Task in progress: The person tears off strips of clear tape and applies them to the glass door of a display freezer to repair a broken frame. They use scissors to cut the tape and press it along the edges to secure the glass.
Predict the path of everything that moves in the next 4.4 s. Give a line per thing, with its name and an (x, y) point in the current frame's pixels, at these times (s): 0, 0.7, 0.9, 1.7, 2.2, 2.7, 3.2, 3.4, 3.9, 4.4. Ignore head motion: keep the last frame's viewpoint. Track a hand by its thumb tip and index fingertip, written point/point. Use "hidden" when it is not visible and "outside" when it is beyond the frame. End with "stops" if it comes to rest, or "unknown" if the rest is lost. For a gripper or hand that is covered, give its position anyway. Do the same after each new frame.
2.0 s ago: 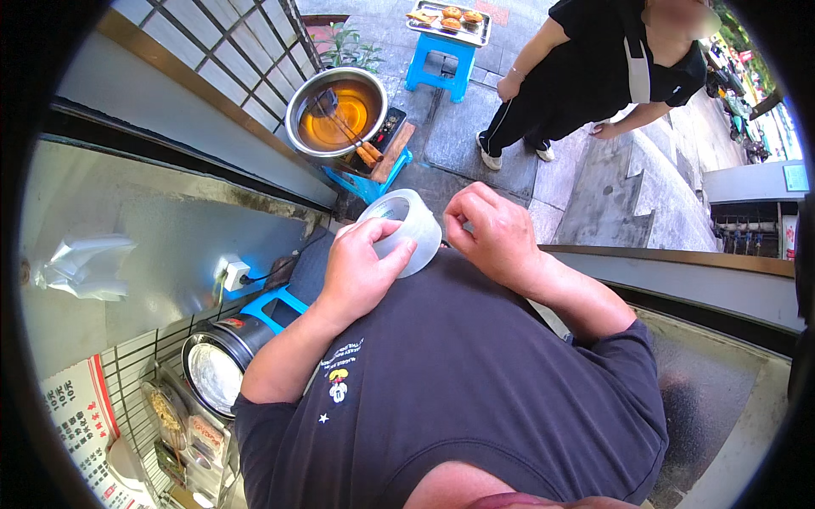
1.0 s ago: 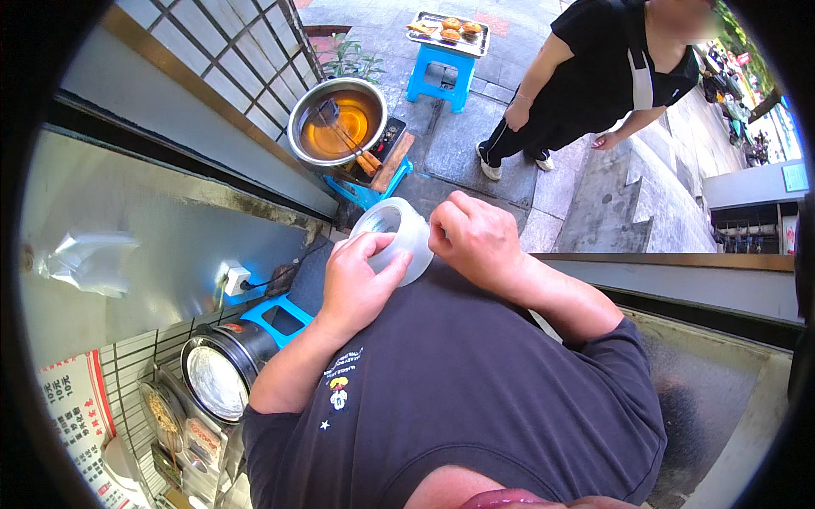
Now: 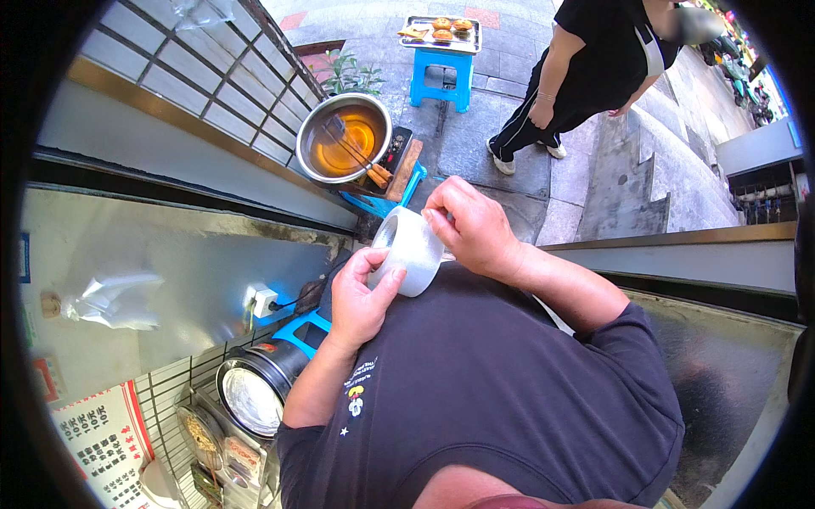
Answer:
roll of clear tape: (409, 251) (408, 262) (409, 264) (426, 281) (428, 305) (407, 298) (392, 295) (392, 288) (379, 306) (379, 367)
left hand: (400, 269)/(395, 256) (386, 301)/(380, 281) (387, 306)/(377, 286) (408, 322)/(400, 293) (419, 270)/(421, 260) (382, 254)/(388, 258) (305, 217)/(332, 228) (311, 210)/(334, 217) (307, 222)/(332, 232) (318, 291)/(342, 300)
right hand: (426, 218)/(433, 213) (432, 170)/(427, 189) (431, 166)/(423, 188) (414, 166)/(409, 186) (387, 193)/(383, 199) (425, 327)/(437, 310) (437, 324)/(429, 307) (435, 318)/(423, 302) (411, 289)/(403, 272) (357, 322)/(358, 308)

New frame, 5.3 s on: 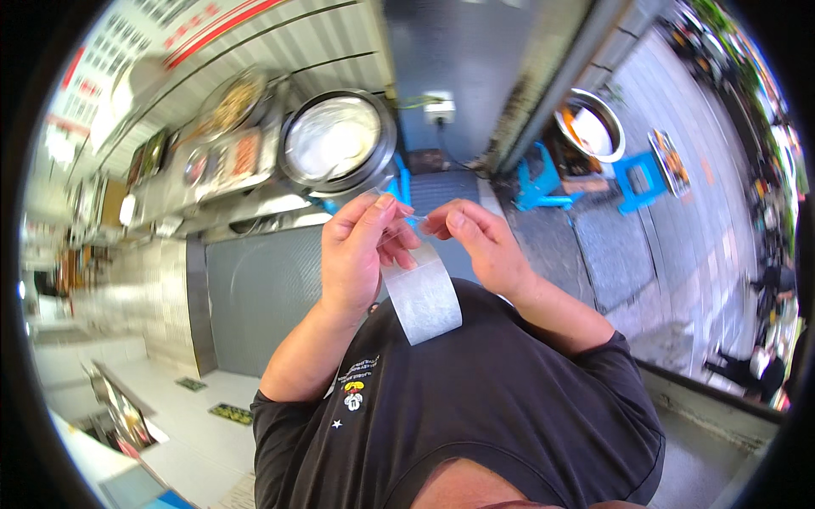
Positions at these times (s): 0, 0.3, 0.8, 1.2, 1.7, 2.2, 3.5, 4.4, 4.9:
roll of clear tape: (423, 299) (239, 339) (165, 324) (126, 309) (105, 318) (93, 309) (56, 303) (54, 299) (52, 297)
left hand: (380, 199)/(404, 213) (191, 279)/(210, 281) (138, 302)/(147, 300) (113, 308)/(118, 302) (95, 316)/(99, 312) (90, 307)/(92, 304) (53, 305)/(55, 302) (50, 291)/(51, 290) (50, 290)/(51, 289)
right hand: (451, 215)/(427, 225) (228, 292)/(232, 294) (155, 301)/(159, 305) (117, 289)/(123, 298) (100, 301)/(105, 308) (100, 288)/(103, 295) (56, 302)/(58, 303) (53, 300)/(56, 300) (53, 290)/(54, 293)

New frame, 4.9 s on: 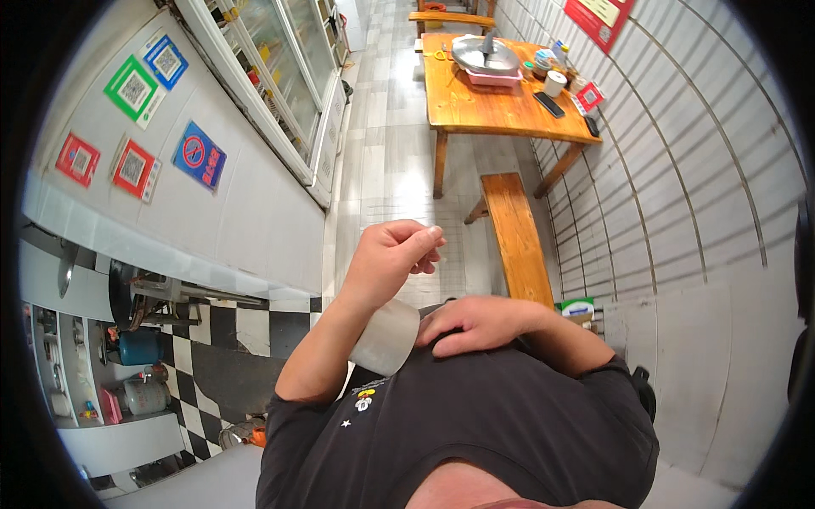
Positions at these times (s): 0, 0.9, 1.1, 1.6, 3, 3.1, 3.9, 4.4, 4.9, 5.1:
roll of clear tape: (385, 337) (318, 60) (331, 37) (340, 18) (324, 31) (325, 30) (329, 25) (330, 22) stops
yellow-handled scissors: (436, 55) (436, 55) (436, 55) (448, 60) outside outside (395, 20) (405, 2) stops
small piece of clear tape: hidden hidden hidden hidden hidden hidden (357, 11) (358, 10) (373, 15) (421, 27)
left hand: (435, 229)/(439, 246) (353, 34)/(353, 43) (355, 22)/(355, 30) (367, 8)/(366, 15) (360, 14)/(358, 22) (360, 13)/(359, 21) (361, 2)/(364, 14) stops
right hand: (439, 351)/(421, 346) (424, 75)/(429, 78) (437, 58)/(440, 62) (451, 69)/(458, 68) (377, 36)/(371, 38) (378, 38)/(373, 40) (420, 64)/(425, 61) (415, 57)/(420, 66) (375, 9)/(373, 14) (424, 23)/(426, 26)

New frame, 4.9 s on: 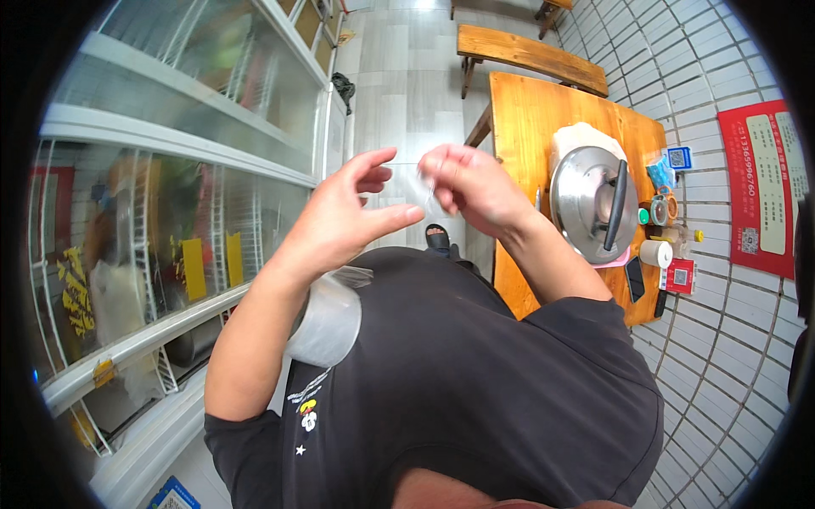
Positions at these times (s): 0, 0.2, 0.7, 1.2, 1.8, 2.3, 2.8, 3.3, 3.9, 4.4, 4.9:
roll of clear tape: (323, 322) (325, 319) (340, 307) (335, 315) (321, 335) (310, 343) (296, 353) (303, 357) (293, 368) (287, 367) (268, 380)
small piece of clear tape: (424, 188) (511, 114) (500, 167) hidden hidden hidden hidden hidden hidden hidden hidden
left hand: (417, 215)/(388, 155) (403, 184)/(380, 155) (375, 150)/(373, 144) (356, 131)/(368, 132) (302, 153)/(334, 157) (268, 173)/(309, 167) (230, 202)/(274, 188) (205, 243)/(246, 221) (191, 280)/(225, 245) (163, 286)/(190, 260) (189, 328)/(236, 315)
right hand: (432, 162)/(424, 174) (521, 109)/(520, 110) (502, 172)/(513, 167) (455, 163)/(460, 153) (328, 262)/(333, 282) (358, 270)/(317, 266) (336, 278)/(317, 271) (313, 275)/(308, 271) (291, 296)/(306, 297) (276, 267)/(270, 268) (245, 299)/(231, 307)

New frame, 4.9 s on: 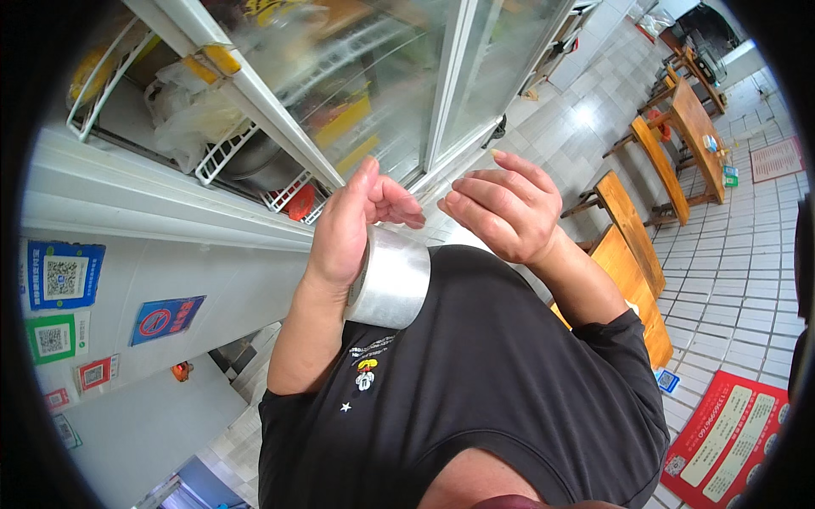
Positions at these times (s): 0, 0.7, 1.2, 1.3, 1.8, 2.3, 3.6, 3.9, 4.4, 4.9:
roll of clear tape: (388, 279) (356, 311) (301, 271) (290, 258) (282, 253) (266, 242) (272, 254) (290, 229) (302, 219) (332, 212)
sliding glass fridge door with yellow tape: (357, 76) (357, 76) (357, 76) (357, 76) (357, 76) (357, 76) (357, 76) (402, 18) outside outside
left hand: (368, 158)/(417, 202) (350, 218)/(342, 218) (241, 218)/(240, 223) (230, 210)/(229, 215) (216, 218)/(216, 215) (221, 209)/(219, 206) (223, 249)/(220, 247) (245, 216)/(240, 214) (267, 177)/(263, 175) (296, 162)/(294, 157)
right hand: (462, 204)/(452, 197) (391, 219)/(377, 186) (337, 273)/(309, 223) (324, 261)/(301, 217) (323, 172)/(318, 130) (307, 199)/(297, 168) (352, 203)/(354, 198) (370, 185)/(372, 180) (351, 134)/(339, 137) (339, 171)/(334, 126)

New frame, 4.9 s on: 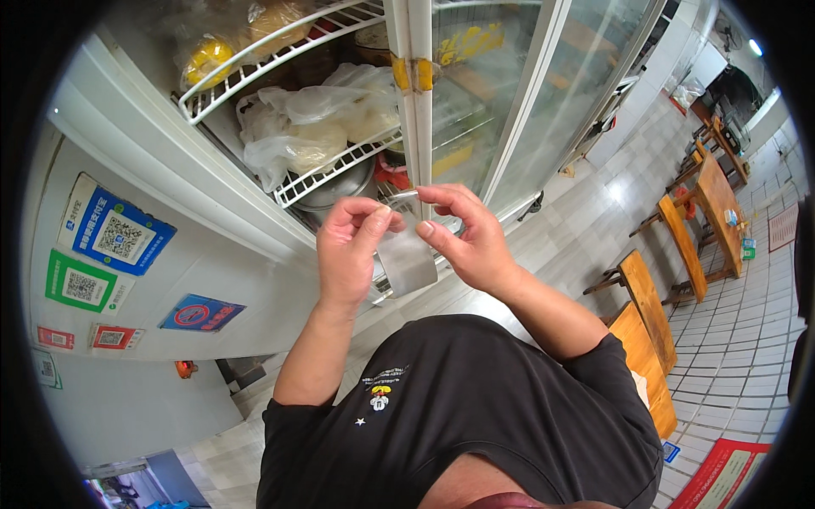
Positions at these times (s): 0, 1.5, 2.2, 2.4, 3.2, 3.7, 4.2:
roll of clear tape: (406, 260) (392, 240) (401, 281) (387, 280) (369, 309) (354, 248) (383, 242)
left hand: (383, 213)/(381, 207) (415, 266)/(368, 207) (397, 314)/(383, 234) (380, 274)/(372, 213) (396, 252)/(416, 209) (341, 142)/(363, 136) (330, 112)/(351, 107)
right hand: (418, 228)/(419, 190) (390, 173)/(393, 179) (467, 58)/(458, 78) (355, 128)/(372, 135) (336, 136)/(358, 147) (343, 110)/(341, 78) (430, 184)/(418, 143)

